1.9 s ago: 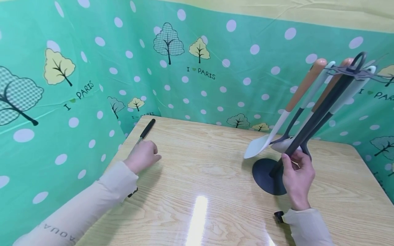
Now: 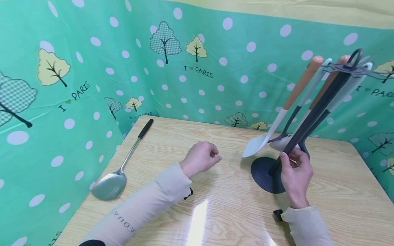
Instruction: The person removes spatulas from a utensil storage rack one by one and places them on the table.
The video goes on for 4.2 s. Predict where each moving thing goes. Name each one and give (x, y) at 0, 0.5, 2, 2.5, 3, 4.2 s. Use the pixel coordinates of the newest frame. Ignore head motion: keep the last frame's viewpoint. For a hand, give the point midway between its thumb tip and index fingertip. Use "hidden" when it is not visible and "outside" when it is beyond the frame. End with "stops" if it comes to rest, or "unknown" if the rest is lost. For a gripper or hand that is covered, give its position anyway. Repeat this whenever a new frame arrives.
left hand: (218, 158) (234, 153) (275, 122) (278, 122) (277, 124) (279, 132)

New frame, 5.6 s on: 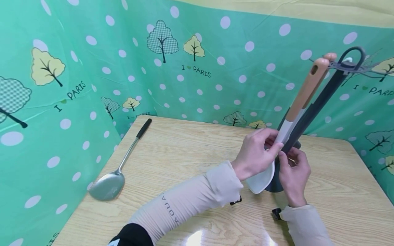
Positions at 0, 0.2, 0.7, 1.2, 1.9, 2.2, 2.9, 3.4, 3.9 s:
white spatula with wooden handle: (285, 131) (285, 130) (281, 130) (270, 134) (254, 143) (248, 147) (229, 154) (215, 156) (199, 154)
left hand: (281, 141) (281, 140) (279, 139) (270, 142) (253, 152) (245, 156) (226, 164) (213, 165) (196, 162)

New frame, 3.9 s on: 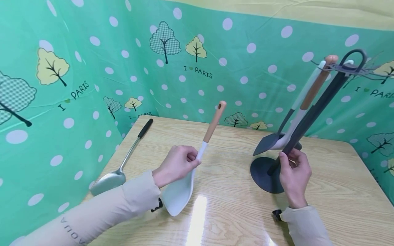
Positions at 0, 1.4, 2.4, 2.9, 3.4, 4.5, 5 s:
white spatula with wooden handle: (200, 154) (156, 150) (150, 156) (150, 157) (151, 157) (152, 160) (152, 160)
left hand: (197, 162) (154, 151) (148, 157) (146, 157) (148, 157) (149, 161) (149, 161)

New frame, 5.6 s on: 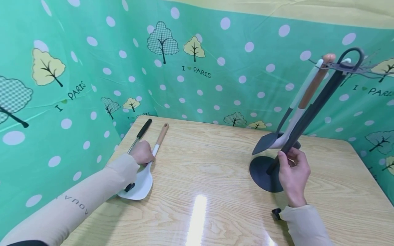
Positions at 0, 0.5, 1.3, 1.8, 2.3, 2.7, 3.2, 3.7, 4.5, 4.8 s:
left hand: (148, 161) (148, 161) (148, 156) (156, 148) (175, 150) (190, 152) (205, 156) (215, 157) (234, 154) (242, 152)

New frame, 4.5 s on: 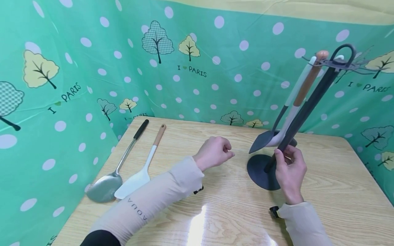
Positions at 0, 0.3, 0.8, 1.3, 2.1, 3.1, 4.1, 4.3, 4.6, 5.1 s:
dark spatula with mint handle: (284, 110) (284, 110) (284, 110) (284, 110) (284, 110) (282, 112) (282, 115) (282, 116) (282, 117) (282, 119)
left hand: (231, 153) (238, 151) (250, 146) (263, 134) (277, 120) (278, 119) (278, 125) (277, 127) (277, 128) (278, 132)

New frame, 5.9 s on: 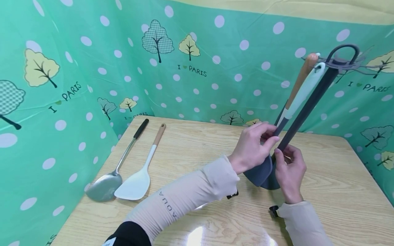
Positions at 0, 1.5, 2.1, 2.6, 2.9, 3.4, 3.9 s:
dark spatula with mint handle: (284, 122) (279, 122) (267, 127) (258, 135) (254, 138) (243, 142) (231, 147)
left hand: (278, 135) (276, 133) (265, 137) (257, 144) (252, 147) (243, 152) (230, 157)

